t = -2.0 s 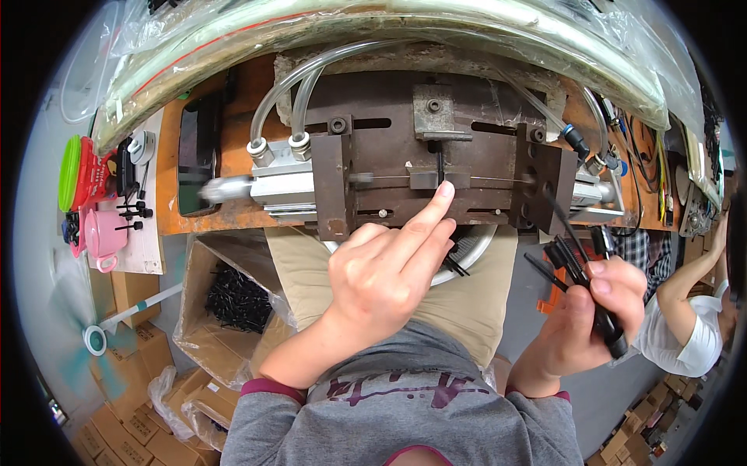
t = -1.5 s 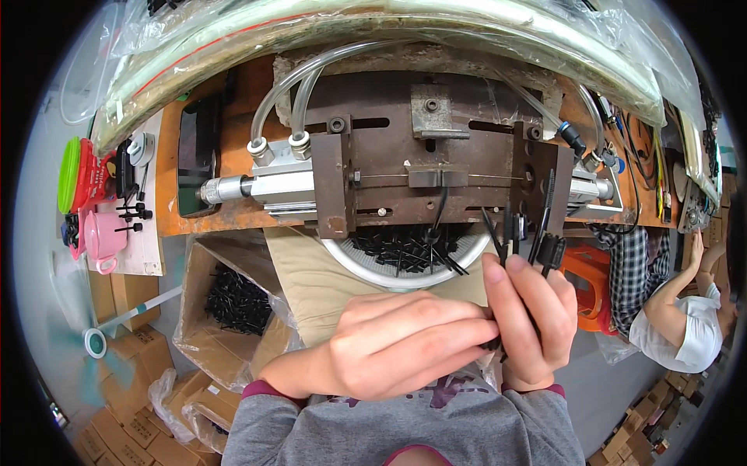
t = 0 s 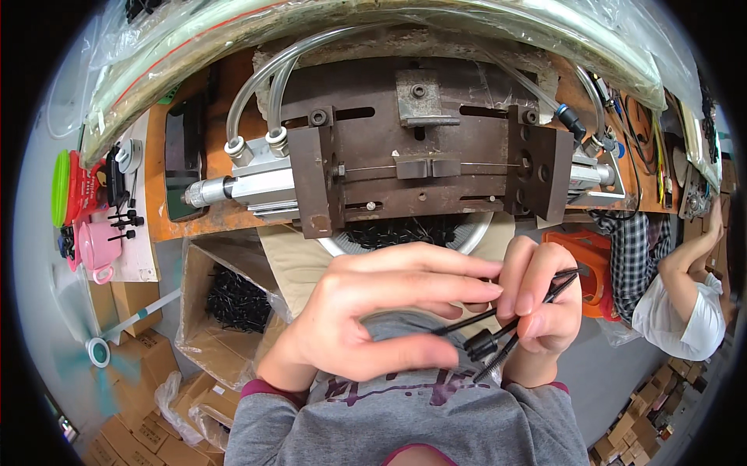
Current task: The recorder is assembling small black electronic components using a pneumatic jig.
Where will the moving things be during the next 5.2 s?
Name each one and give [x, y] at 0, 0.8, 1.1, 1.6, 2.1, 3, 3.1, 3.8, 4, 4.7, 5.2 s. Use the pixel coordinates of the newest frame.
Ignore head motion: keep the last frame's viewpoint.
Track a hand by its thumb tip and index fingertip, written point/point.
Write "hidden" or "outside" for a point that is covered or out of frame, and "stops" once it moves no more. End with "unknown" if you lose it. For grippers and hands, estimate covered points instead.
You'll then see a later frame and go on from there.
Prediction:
bunch of black plastic wands: [519, 320] [579, 241] [580, 228] [547, 245] [482, 280] [547, 242] [547, 242] hidden hidden hidden hidden
black plastic wand: [465, 323] [430, 169] [431, 158] [432, 171] hidden hidden hidden hidden hidden hidden hidden
black plastic wand: hidden hidden hidden hidden [452, 286] [433, 158] [432, 156] [430, 183] hidden hidden hidden
black plastic wand: hidden hidden hidden hidden hidden hidden hidden [416, 265] [398, 262] [374, 233] [385, 227]
black plastic wand: hidden hidden hidden hidden hidden hidden hidden [466, 221] [496, 212] [431, 154] [429, 151]
left hand: [462, 371]/[483, 288] [428, 259]/[427, 237] [426, 242]/[430, 220] [455, 267]/[449, 224] [428, 276]/[455, 250] [429, 244]/[433, 221] [429, 243]/[433, 219] [376, 254]/[477, 217] [395, 282]/[435, 199] [383, 324]/[349, 231] [394, 312]/[387, 274]
right hand: [516, 342]/[526, 309] [606, 282]/[610, 244] [587, 274]/[599, 242] [514, 275]/[543, 276] [467, 329]/[467, 321] [511, 273]/[554, 271] [510, 273]/[553, 270] [447, 300]/[443, 277] [446, 297]/[451, 270] [440, 239]/[434, 220] [447, 232]/[447, 199]

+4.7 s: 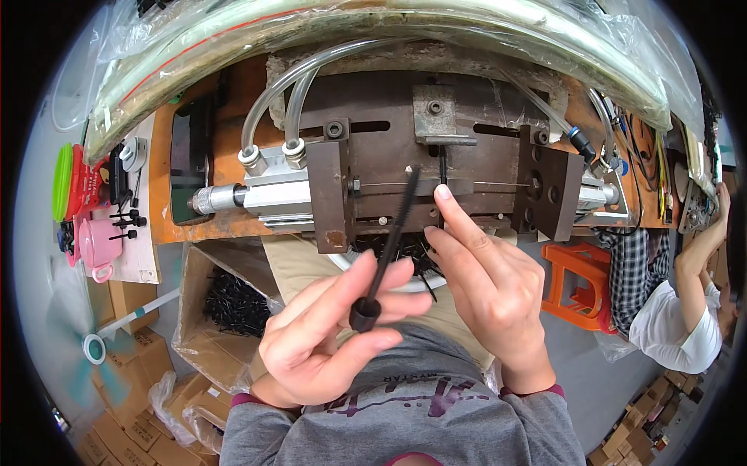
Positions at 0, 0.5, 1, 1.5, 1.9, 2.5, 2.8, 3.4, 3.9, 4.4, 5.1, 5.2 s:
bunch of black plastic wands: hidden hidden outside outside outside outside hidden [642, 34] [580, 222] [594, 255] [585, 264] [582, 268]
black plastic wand: [388, 250] [398, 244] [451, 210] [449, 176] [444, 167] [440, 168] [440, 168] hidden hidden hidden hidden hidden
black plastic wand: hidden hidden hidden hidden hidden hidden hidden hidden [449, 308] [440, 175] stops
left hand: [393, 339]/[364, 248] [403, 327]/[400, 292] [443, 296]/[455, 266] [443, 260]/[453, 235] [438, 253]/[445, 233] [434, 253]/[442, 235] [437, 259]/[444, 241] [438, 300]/[408, 236] [433, 361]/[428, 321] [436, 261]/[444, 238] [434, 257]/[443, 232] [442, 264]/[453, 231]
right hand: [448, 254]/[443, 237] [458, 250]/[461, 219] outside outside outside outside unknown

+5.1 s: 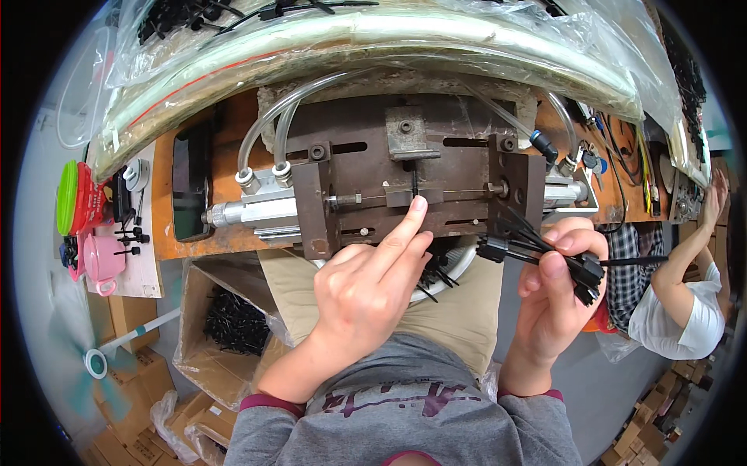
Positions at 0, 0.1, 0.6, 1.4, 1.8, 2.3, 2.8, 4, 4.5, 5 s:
bunch of black plastic wands: [551, 256] [549, 260] [563, 255] [537, 279] [519, 290] [472, 292] [514, 281] [507, 293] [506, 297] hidden
black plastic wand: hidden hidden [477, 311] [416, 184] [434, 210] hidden hidden hidden hidden hidden
black plastic wand: hidden hidden hidden hidden hidden [408, 319] [416, 191] hidden hidden hidden
black plastic wand: hidden hidden hidden hidden hidden hidden hidden [413, 193] [417, 184] [419, 231]
left hand: [414, 263]/[419, 239] [421, 269]/[426, 237] [437, 369]/[452, 341] [414, 266]/[418, 243] [423, 270]/[423, 253] [442, 353]/[437, 286] [405, 278]/[418, 247] [405, 289]/[423, 255] [403, 268]/[419, 241] [458, 338]/[462, 302]
right hand: [541, 257]/[561, 246] [532, 261]/[555, 248] [539, 257]/[555, 240] [488, 264]/[525, 260] [490, 275]/[508, 267] [449, 301]/[454, 283] [483, 280]/[496, 260] [480, 274]/[487, 248] [480, 273]/[489, 255] [460, 296]/[462, 267]

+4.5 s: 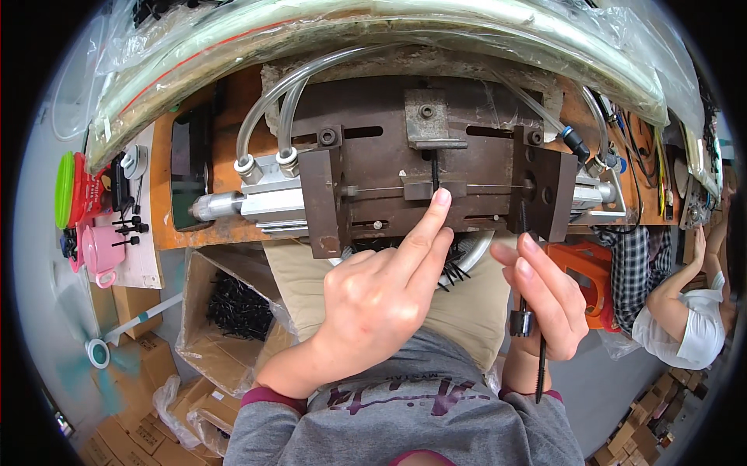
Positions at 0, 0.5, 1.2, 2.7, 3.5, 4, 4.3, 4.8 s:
black plastic wand: [435, 175] [437, 226] hidden hidden hidden hidden hidden hidden
black plastic wand: hidden [485, 266] [437, 168] hidden hidden hidden hidden hidden
black plastic wand: hidden [504, 374] [599, 286] [438, 211] [434, 171] [429, 241] hidden hidden
thin black plastic wand: hidden hidden hidden [435, 310] [434, 315] [433, 318] [408, 330] [409, 338]
thin black plastic wand: hidden hidden hidden hidden hidden [482, 298] [469, 300] [459, 319]
left hand: [416, 264]/[435, 236] [474, 343]/[482, 307] [408, 266]/[429, 239] [406, 303]/[424, 280] [412, 267]/[426, 240] [439, 329]/[439, 306] [440, 338]/[446, 332] [431, 346]/[443, 346]
right hand: [499, 275]/[512, 257] [476, 297]/[483, 270] [626, 285]/[571, 252] [470, 262]/[468, 249] [452, 243]/[445, 233] [464, 312]/[464, 293] [475, 298]/[461, 275] [489, 286]/[464, 280]

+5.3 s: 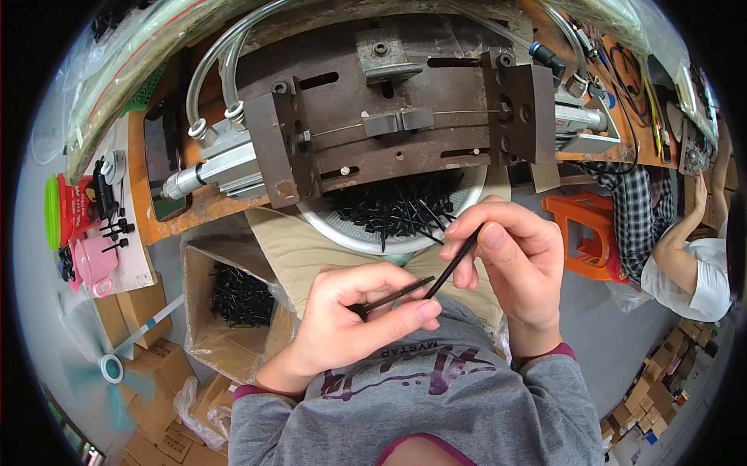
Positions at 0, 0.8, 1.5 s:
thin black plastic wand: [394, 296] [377, 314] [388, 307]
thin black plastic wand: [455, 262] [434, 277] [443, 267]
left hand: [422, 311]/[417, 304] [413, 309]/[393, 297] [424, 303]/[400, 291]
right hand: [485, 228]/[446, 228] [476, 252]/[443, 229] [484, 238]/[450, 217]

